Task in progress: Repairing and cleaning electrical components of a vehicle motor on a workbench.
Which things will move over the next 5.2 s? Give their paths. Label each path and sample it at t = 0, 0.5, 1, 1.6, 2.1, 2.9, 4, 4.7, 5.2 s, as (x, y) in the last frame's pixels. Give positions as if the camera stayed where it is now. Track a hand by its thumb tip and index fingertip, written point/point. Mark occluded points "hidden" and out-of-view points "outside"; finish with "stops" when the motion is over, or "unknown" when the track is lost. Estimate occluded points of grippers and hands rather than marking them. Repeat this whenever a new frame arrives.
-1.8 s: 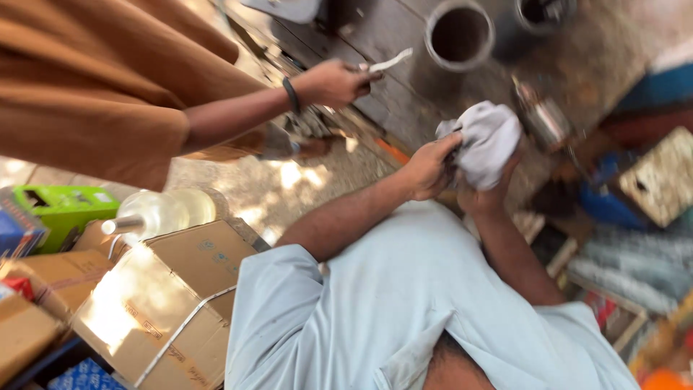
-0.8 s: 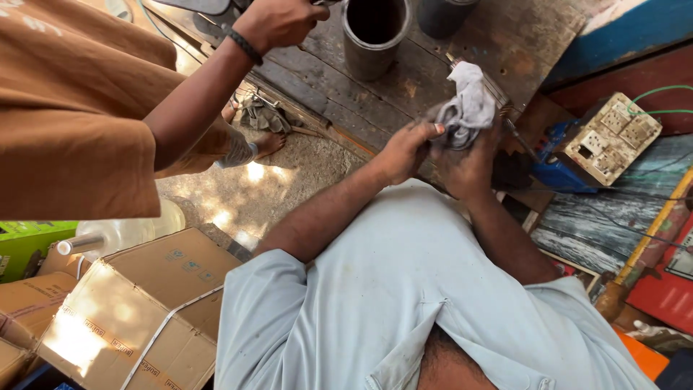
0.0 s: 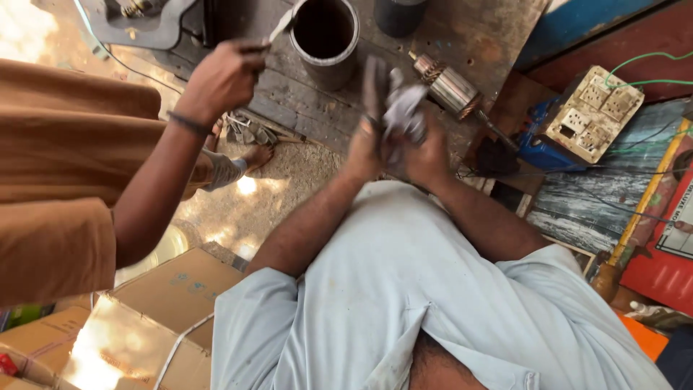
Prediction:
grey cloth rag: (404, 110) (440, 27) (394, 50) (358, 65) (410, 47) (362, 59) (414, 78) (513, 157) (526, 100)
copper-wound steel motor armature: (453, 91) (453, 91) (453, 91) (453, 91) (453, 91) (453, 91) (453, 91) (479, 109) (467, 90)
left hand: (374, 119)/(370, 62) (326, 83)/(410, 67) (306, 93)/(385, 80) (327, 84)/(381, 61) (319, 80)/(397, 62) (338, 81)/(393, 63) (405, 93)/(412, 99) (370, 152)/(360, 130) (379, 156)/(363, 128)
right hand: (393, 130)/(403, 108) (445, 28)/(463, 3) (420, 55)/(427, 34) (363, 93)/(357, 65) (454, 49)/(431, 35) (357, 86)/(348, 66) (494, 161)/(523, 121) (503, 170)/(526, 140) (517, 128)/(537, 83)

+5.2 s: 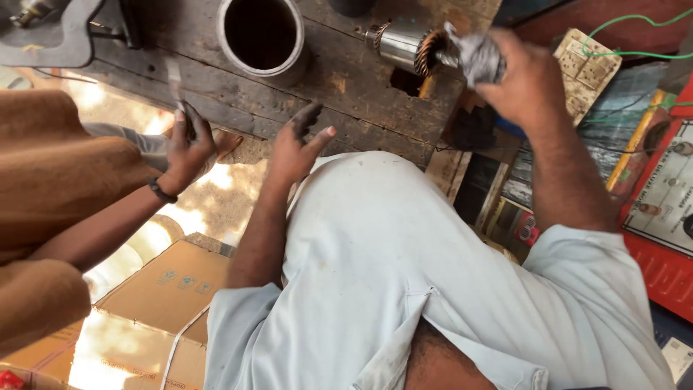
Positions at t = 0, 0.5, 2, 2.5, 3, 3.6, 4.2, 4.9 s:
grey cloth rag: (479, 56) outside hidden hidden hidden (388, 4) outside (252, 95)
copper-wound steel motor armature: (409, 47) (383, 25) (277, 51) (268, 40) (224, 4) stops
left hand: (333, 131)/(315, 103) (330, 127)/(311, 98) (273, 77)/(297, 67) (248, 71)/(289, 65) (242, 89)/(277, 80) (246, 169)/(264, 159) (250, 169)/(260, 160) (263, 116)/(265, 103)
right hand: (473, 88)/(488, 37) outside unknown

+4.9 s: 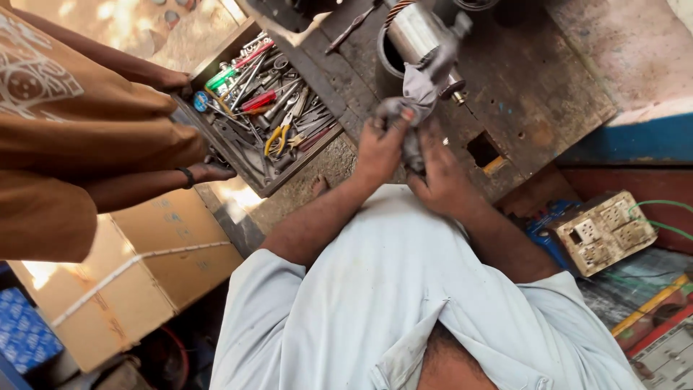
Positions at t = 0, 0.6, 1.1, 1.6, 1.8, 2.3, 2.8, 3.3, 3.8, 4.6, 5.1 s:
grey cloth rag: (417, 97) (501, 89) hidden hidden hidden hidden hidden hidden hidden hidden hidden
black cylindrical motor housing: (468, 9) (468, 9) (468, 9) (468, 9) (468, 9) (468, 9) (468, 9) (468, 9) (468, 9) outside (482, 3)
left hand: (415, 119)/(417, 110) (462, 169)/(468, 145) (353, 134)/(337, 106) (341, 156)/(321, 131) (342, 161)/(325, 133) (339, 168)/(321, 140) (332, 169)/(318, 142) (324, 150)/(311, 120) (326, 149)/(319, 120) (318, 142)/(305, 117) (326, 142)/(315, 112)
right hand: (413, 173)/(426, 123) (492, 114)/(531, 90) unknown

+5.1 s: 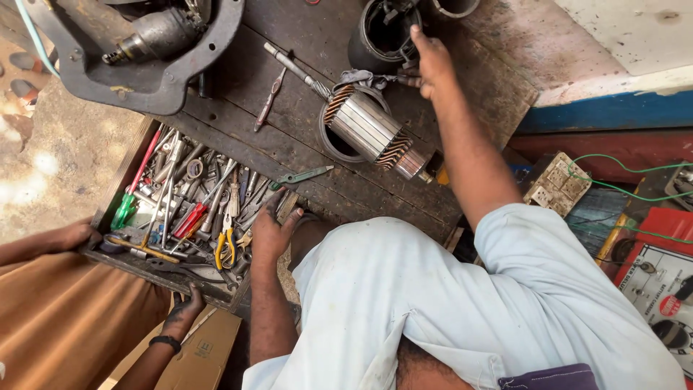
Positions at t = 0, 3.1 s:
black cylindrical motor housing: (384, 36) (383, 8)
left hand: (302, 212)/(281, 189) (314, 190)/(294, 174)
right hand: (416, 24)/(416, 40) outside

